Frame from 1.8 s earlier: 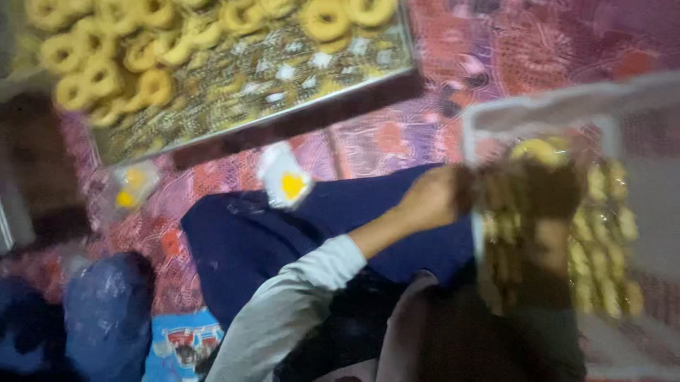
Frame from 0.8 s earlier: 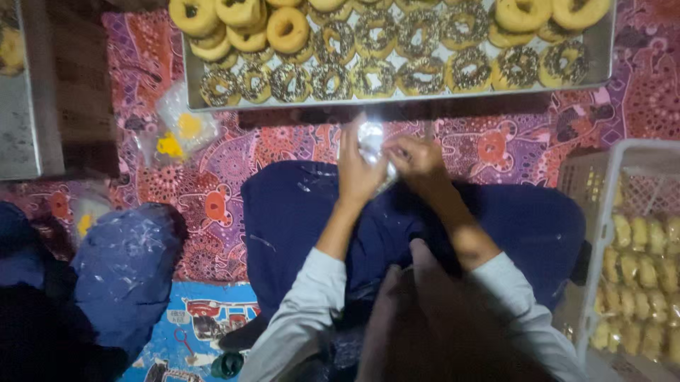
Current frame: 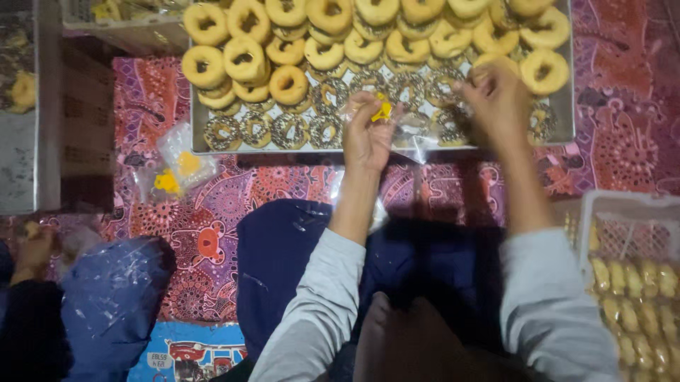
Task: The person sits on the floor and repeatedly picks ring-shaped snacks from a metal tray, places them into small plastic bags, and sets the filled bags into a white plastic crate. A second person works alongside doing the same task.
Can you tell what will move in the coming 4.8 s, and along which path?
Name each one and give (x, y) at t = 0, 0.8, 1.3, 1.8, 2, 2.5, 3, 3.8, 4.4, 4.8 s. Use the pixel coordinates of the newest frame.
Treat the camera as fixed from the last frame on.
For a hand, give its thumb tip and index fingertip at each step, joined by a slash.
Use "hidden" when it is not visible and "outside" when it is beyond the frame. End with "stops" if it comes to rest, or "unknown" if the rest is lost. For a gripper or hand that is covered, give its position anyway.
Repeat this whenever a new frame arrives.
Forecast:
clear bag with yellow logo: (391, 119) (368, 152) (274, 295) (277, 270) (264, 264) (300, 285) (295, 314) (329, 243) (363, 231) (384, 224)
sprinkled ring donut: (493, 72) (368, 141) (290, 288) (291, 272) (279, 263) (304, 293) (304, 316) (332, 240) (364, 231) (384, 225)
clear bag with yellow logo: hidden (346, 216) (346, 216) (346, 216) (346, 216) (346, 216) (346, 216) (346, 216) (347, 191) (346, 194)
left hand: (376, 101)/(368, 96) (393, 177)/(392, 152) (279, 263)/(291, 256) (280, 264)/(285, 256) (272, 272)/(264, 259) (287, 272)/(288, 276) (297, 285)/(301, 284) (319, 255)/(318, 255) (367, 201)/(367, 188) (356, 186)/(351, 167)
right hand: (454, 91)/(478, 71) (372, 167)/(386, 133) (298, 285)/(289, 281) (312, 240)/(311, 236) (308, 276)/(301, 246) (345, 251)/(331, 252) (322, 284)/(316, 284) (356, 238)/(353, 227) (370, 183)/(378, 173) (373, 199)/(369, 191)

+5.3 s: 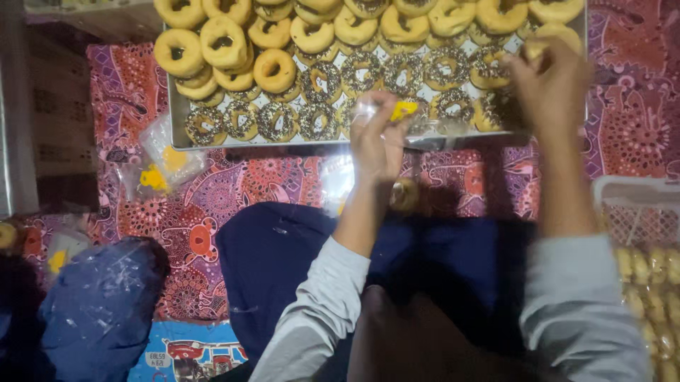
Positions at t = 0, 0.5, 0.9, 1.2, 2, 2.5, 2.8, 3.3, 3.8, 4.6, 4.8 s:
clear bag with yellow logo: (402, 117) (373, 126) (380, 154) (338, 198) (265, 307) (252, 321) (254, 304) (264, 284) (357, 224) hidden hidden
sprinkled ring donut: (552, 45) (427, 151) (383, 138) (343, 174) (290, 298) (278, 305) (276, 295) (280, 273) (363, 219) hidden hidden
clear bag with yellow logo: (340, 186) (340, 186) (340, 186) (340, 186) (340, 186) (340, 186) (340, 186) (340, 186) (340, 186) (353, 203) (360, 202)
left hand: (388, 102)/(385, 102) (337, 105)/(358, 107) (398, 164)/(382, 133) (389, 237)/(367, 197) (276, 284)/(271, 268) (275, 282)/(282, 269) (261, 289)/(264, 275) (265, 278)/(267, 275) (342, 227)/(336, 220) (351, 186)/(342, 166) (363, 194)/(361, 182)
right hand: (505, 64)/(526, 56) (421, 164)/(436, 143) (407, 157)/(412, 134) (367, 199)/(369, 165) (298, 289)/(293, 247) (273, 287)/(260, 278) (307, 278)/(301, 262) (301, 252)/(299, 254) (374, 204)/(377, 201) (360, 191)/(359, 186) (364, 192)/(362, 188)

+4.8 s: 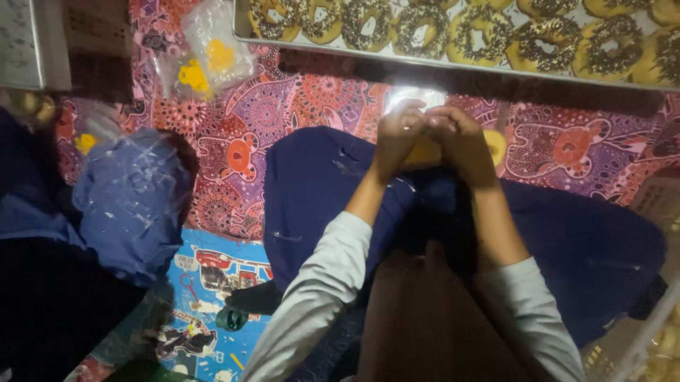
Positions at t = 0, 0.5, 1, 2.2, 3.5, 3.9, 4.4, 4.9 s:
clear bag with yellow logo: (421, 133) (422, 130) (423, 143) (241, 90) (298, 242) (297, 243) (296, 241) (290, 211)
sprinkled ring donut: hidden hidden hidden outside (300, 250) (298, 247) (294, 243) (287, 215)
left hand: (425, 124)/(424, 109) (434, 124)/(429, 104) (417, 128)/(417, 124) (217, 81)/(229, 71) (289, 214)/(293, 205) (299, 216)/(295, 205) (284, 264)/(256, 242) (272, 233)/(279, 236)
right hand: (430, 121)/(426, 117) (459, 125)/(465, 121) (436, 146)/(441, 144) (325, 3)/outside (308, 219)/(313, 208) (297, 230)/(276, 210) (327, 225)/(320, 201) (328, 203)/(333, 204)

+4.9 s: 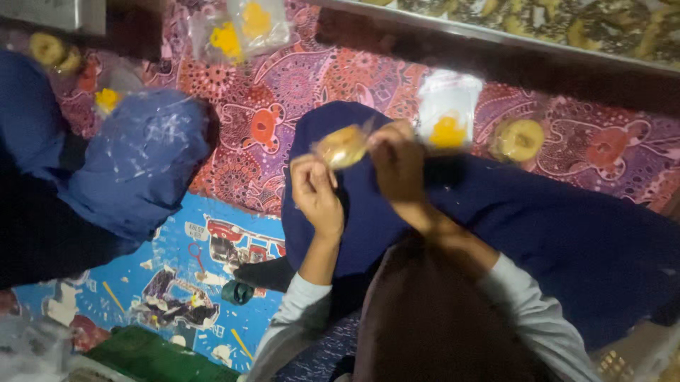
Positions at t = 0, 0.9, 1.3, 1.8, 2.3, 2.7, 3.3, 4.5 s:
clear bag with yellow logo: (344, 144) (532, 136) outside hidden hidden hidden hidden hidden
sprinkled ring donut: (342, 146) (532, 136) outside hidden hidden hidden hidden hidden
clear bag with yellow logo: (448, 111) (448, 111) (448, 111) (440, 92) (480, 109) (475, 114) (352, 37) (400, 70)
sprinkled ring donut: hidden hidden hidden hidden hidden hidden outside (417, 82)
left hand: (320, 168)/(324, 173) (517, 138)/(524, 127) (459, 79)/(449, 58) (435, 87)/(432, 72) (486, 117)/(501, 104) (463, 81)/(463, 67) (313, 33)/(324, 27) (387, 68)/(398, 35)
right hand: (378, 146)/(381, 150) (534, 140)/(531, 134) outside outside (504, 97)/(505, 89) (488, 105)/(487, 89) outside (428, 113)/(439, 69)

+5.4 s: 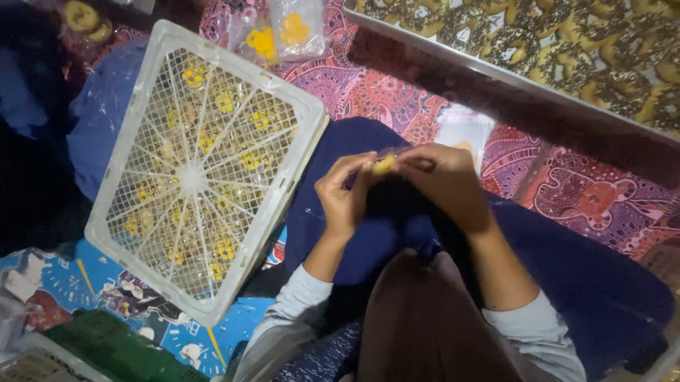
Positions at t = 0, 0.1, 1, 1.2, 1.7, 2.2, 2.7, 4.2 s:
clear bag with yellow logo: (385, 163) (376, 175) (359, 169) (352, 174) (376, 182) (408, 161) (496, 154) hidden
sprinkled ring donut: (385, 166) (375, 182) (358, 174) (349, 184) (376, 188) (406, 161) (495, 155) hidden
clear bag with yellow logo: (463, 133) (463, 133) (463, 133) (463, 133) (463, 133) (463, 133) (454, 145) (377, 59)
left hand: (371, 161)/(372, 156) (356, 164)/(360, 159) (336, 157)/(339, 153) (321, 153)/(323, 148) (352, 161)/(361, 161) (396, 164)/(393, 172) (446, 137)/(450, 127) (348, 44)/(360, 44)
right hand: (396, 169)/(396, 162) (395, 168)/(398, 160) (401, 144)/(398, 129) (377, 180)/(376, 158) (397, 157)/(374, 158) (429, 171)/(429, 174) (509, 146)/(516, 134) outside

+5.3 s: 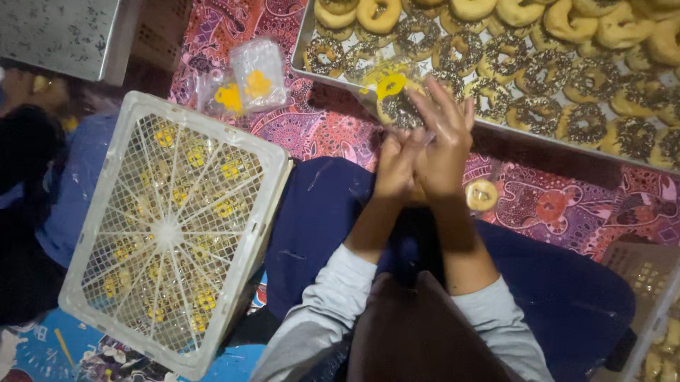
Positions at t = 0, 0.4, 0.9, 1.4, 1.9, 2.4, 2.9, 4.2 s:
clear bag with yellow logo: (402, 98) (369, 164) (337, 213) (327, 217) (323, 193) (434, 179) hidden hidden
sprinkled ring donut: (402, 106) (367, 162) (346, 192) (327, 219) (323, 193) (434, 179) hidden hidden
clear bag with yellow logo: (418, 160) (418, 160) (418, 160) (418, 160) (418, 160) (418, 160) (430, 146) (318, 120)
left hand: (416, 126)/(415, 104) (376, 185)/(375, 174) (331, 199)/(338, 192) (325, 209)/(308, 195) (307, 205)/(308, 207) (408, 178)/(405, 173) (429, 164)/(429, 155) (317, 123)/(326, 114)
right hand: (402, 120)/(410, 91) (389, 181)/(384, 156) (335, 209)/(329, 195) (349, 210)/(344, 194) (346, 190)/(346, 191) (451, 178)/(445, 170) (447, 150)/(455, 144) unknown

